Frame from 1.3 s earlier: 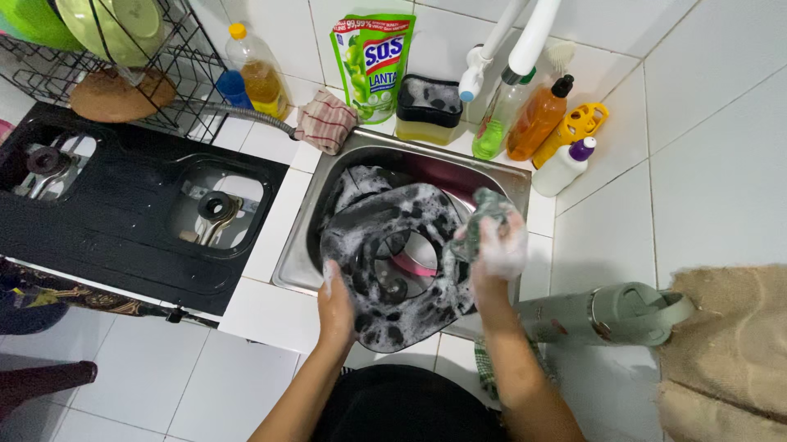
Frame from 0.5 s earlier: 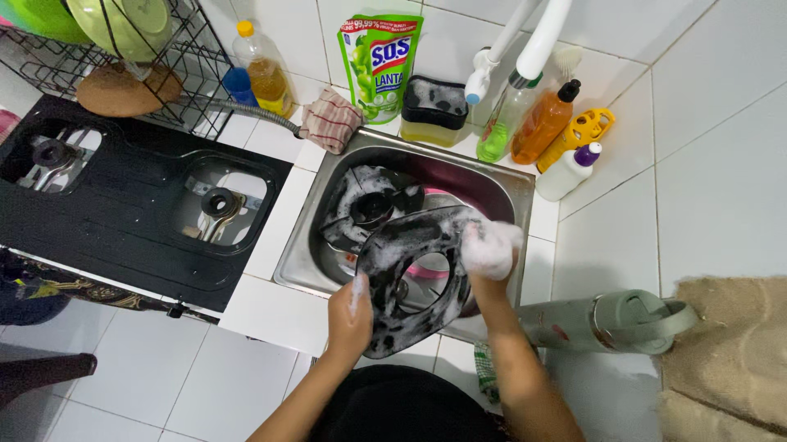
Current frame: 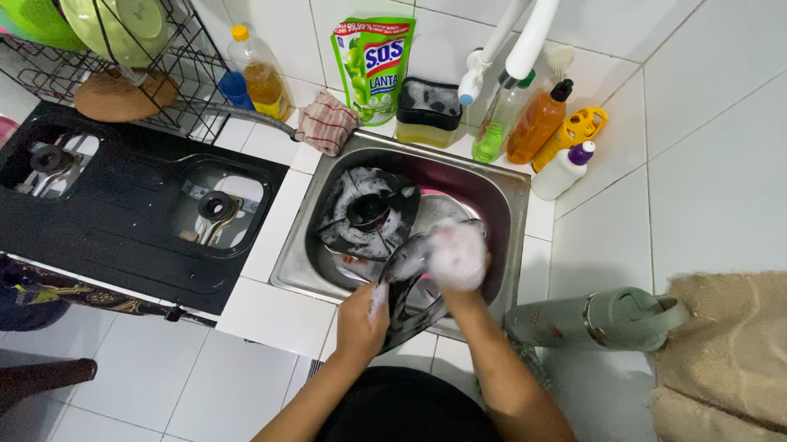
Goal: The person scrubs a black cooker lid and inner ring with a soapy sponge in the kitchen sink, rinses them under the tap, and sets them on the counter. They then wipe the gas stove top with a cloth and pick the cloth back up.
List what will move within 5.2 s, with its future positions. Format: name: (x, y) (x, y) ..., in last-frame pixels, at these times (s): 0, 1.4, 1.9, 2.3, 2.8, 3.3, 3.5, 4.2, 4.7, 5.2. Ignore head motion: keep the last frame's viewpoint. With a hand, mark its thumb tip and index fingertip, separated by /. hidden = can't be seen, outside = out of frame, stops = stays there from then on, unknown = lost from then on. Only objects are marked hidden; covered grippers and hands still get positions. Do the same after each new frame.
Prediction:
black square stove burner grate: (416, 285) (416, 256) (368, 232) (382, 244) (381, 246) (427, 272) (389, 243) (421, 282) (426, 270) (367, 231)
soapy green scouring pad: (453, 248) (389, 263) (439, 269) (442, 273) (462, 254) (482, 239) (466, 261) (469, 240) (432, 266) (440, 288)
left hand: (384, 288)/(383, 301) (356, 275)/(365, 258) (299, 251)/(330, 254) (320, 257)/(341, 248) (310, 247)/(336, 246) (369, 273)/(367, 297) (320, 251)/(333, 282) (383, 286)/(386, 279) (382, 283)/(389, 273) (327, 250)/(334, 246)
right hand: (430, 232)/(444, 227) (375, 255)/(383, 252) (457, 241)/(449, 249) (475, 243)/(458, 253) (465, 239)/(468, 242) (487, 227)/(495, 225) (459, 247)/(463, 247) (458, 226)/(460, 218) (405, 259)/(410, 246) (441, 265)/(434, 263)

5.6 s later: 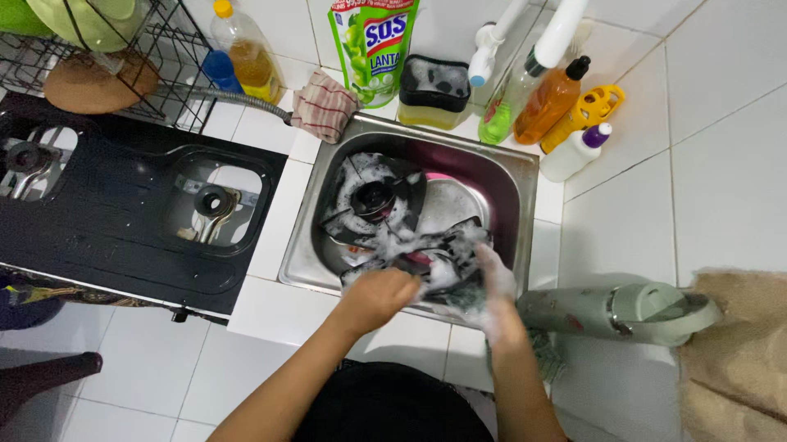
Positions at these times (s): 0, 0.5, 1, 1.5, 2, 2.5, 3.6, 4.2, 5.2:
black square stove burner grate: (424, 266) (452, 235) (482, 222) (492, 210) (457, 207) (444, 214) (429, 175) stops
black square stove burner grate: (371, 200) (371, 200) (371, 200) (378, 198) (372, 175) (349, 165) (358, 186) (358, 189) (392, 231)
soapy green scouring pad: hidden hidden hidden hidden hidden hidden (413, 250) (392, 253) (478, 258)
left hand: (411, 293)/(416, 283) (335, 244)/(334, 226) (359, 240)/(365, 248) (375, 234)/(382, 236) (363, 216)/(371, 218) (335, 217)/(339, 208) (325, 222)/(345, 202) (332, 228)/(345, 200) (336, 229)/(362, 231)
right hand: (480, 246)/(478, 246) (512, 271)/(506, 267) (512, 261)/(515, 261) (508, 263)/(505, 258) (481, 254)/(474, 253) (461, 251)/(468, 273) (407, 248)/(405, 233) (381, 280)/(392, 238) (461, 279)/(483, 238)

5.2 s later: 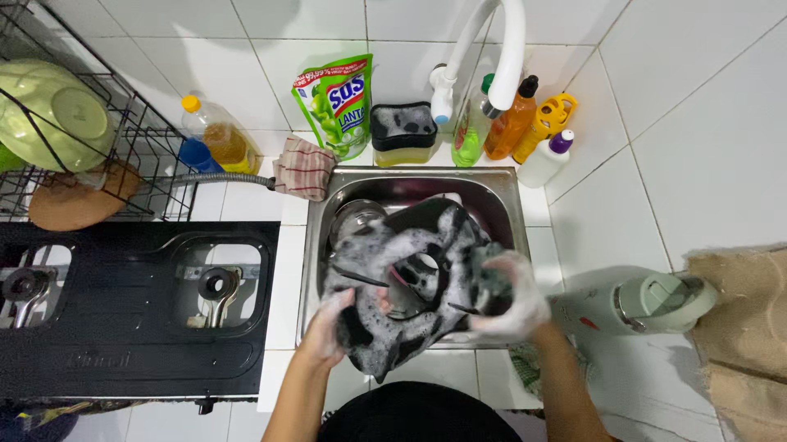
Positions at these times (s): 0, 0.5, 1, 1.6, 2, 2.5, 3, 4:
black square stove burner grate: (408, 285) (439, 295) (409, 265) (439, 274) (430, 275) (430, 278) stops
soapy green scouring pad: (492, 285) (499, 238) (480, 247) (530, 259) (470, 227) (526, 240) (466, 227) (512, 235)
left hand: (352, 291)/(376, 284) (407, 341)/(415, 310) (428, 351)/(454, 310) (374, 267)/(398, 266) (410, 289)/(432, 289) (384, 281)/(412, 282) (420, 282)/(424, 294) (395, 280)/(416, 289)
right hand: (480, 309)/(492, 264) (470, 238)/(472, 224) (467, 253)/(477, 233) (511, 247)/(518, 250) (441, 255)/(448, 225) (559, 202)/(537, 222) (459, 236)/(474, 215) (510, 198)/(492, 189)

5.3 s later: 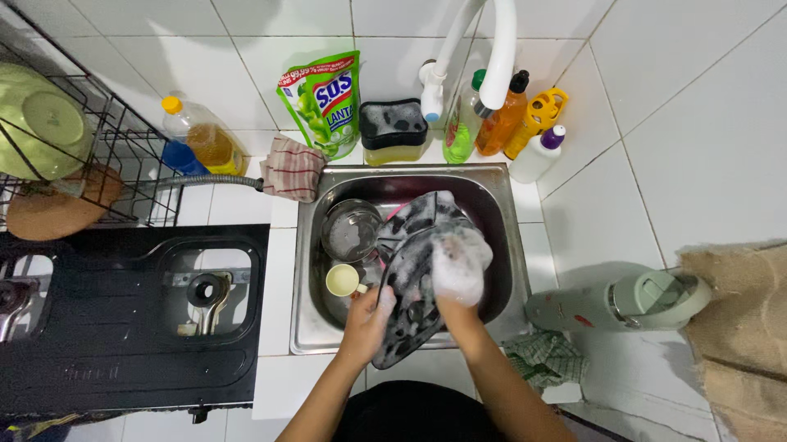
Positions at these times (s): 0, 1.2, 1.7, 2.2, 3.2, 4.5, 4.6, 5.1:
black square stove burner grate: (418, 291) (386, 302) (392, 328) (435, 328) (423, 301) (432, 311) (431, 316) (423, 331)
soapy green scouring pad: (455, 252) (435, 299) (443, 284) (488, 307) (528, 242) (469, 253) (465, 255) (455, 264)
left hand: (390, 292)/(392, 309) (319, 319)/(354, 297) (324, 360)/(367, 333) (465, 393)/(450, 363) (367, 333)/(377, 313) (421, 347)/(424, 333) (429, 344)/(429, 322) (437, 296)/(417, 269)
right hand: (413, 267)/(420, 257) (429, 310)/(432, 299) (434, 271)/(439, 265) (495, 286)/(465, 282) (516, 229)/(519, 228) (455, 239)/(446, 235) (447, 242)/(439, 237) (441, 257)/(436, 241)

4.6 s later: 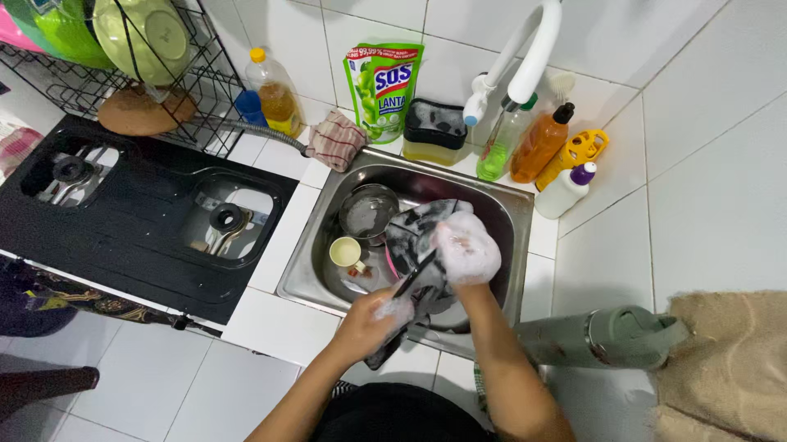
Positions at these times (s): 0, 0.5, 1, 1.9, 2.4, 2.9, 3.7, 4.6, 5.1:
black square stove burner grate: (413, 292) (403, 309) (399, 305) (409, 284) (413, 286) (408, 286) (428, 289) (401, 254) (371, 235)
soapy green scouring pad: (457, 241) (445, 244) (426, 251) (458, 241) (470, 188) (444, 238) (501, 232) (486, 251) (341, 243)
left hand: (403, 316)/(410, 298) (424, 278)/(414, 253) (411, 274)/(398, 248) (399, 271)/(408, 255) (401, 261)/(412, 275) (384, 254)/(396, 272) (400, 288)/(425, 281) (330, 251)/(366, 255) (335, 244)/(366, 258)
right hand: (444, 225)/(438, 218) (434, 234)/(434, 219) (409, 271)/(417, 247) (488, 201)/(474, 199) (524, 193)/(504, 165) (427, 259)/(430, 227) (504, 217)/(498, 205) (502, 240)/(515, 229) (324, 265)/(340, 220)

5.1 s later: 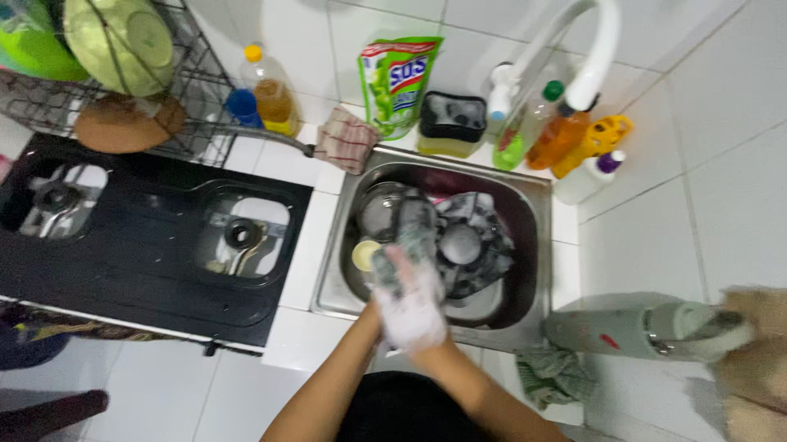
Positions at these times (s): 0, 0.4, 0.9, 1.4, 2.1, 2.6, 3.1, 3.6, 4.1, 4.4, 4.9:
black square stove burner grate: (413, 246) (393, 267) (395, 256) (390, 267) (381, 262) (376, 258) (383, 191) (388, 186) (371, 209) (368, 213) (398, 237)
soapy green scouring pad: (396, 264) (379, 247) (334, 272) (364, 229) (347, 252) (428, 232) (398, 228) (386, 243) (451, 191) (413, 233) (456, 253)
left hand: (378, 258)/(410, 270) (363, 260)/(395, 271) (349, 250)/(380, 259) (354, 247)/(384, 256) (345, 251)/(375, 258) (329, 233)/(362, 242) (325, 170)/(361, 179) (313, 172)/(355, 176) (293, 195)/(334, 199) (288, 205)/(333, 207) (334, 202)/(371, 220)
right hand: (379, 287)/(395, 241) (358, 268)/(388, 231) (342, 277)/(345, 242) (343, 268)/(347, 247) (346, 259)/(358, 231) (443, 227)/(443, 208) (377, 245)/(380, 226) (373, 248)/(378, 230) (455, 181)/(468, 167) (413, 235)/(422, 204) (480, 241)/(480, 247)

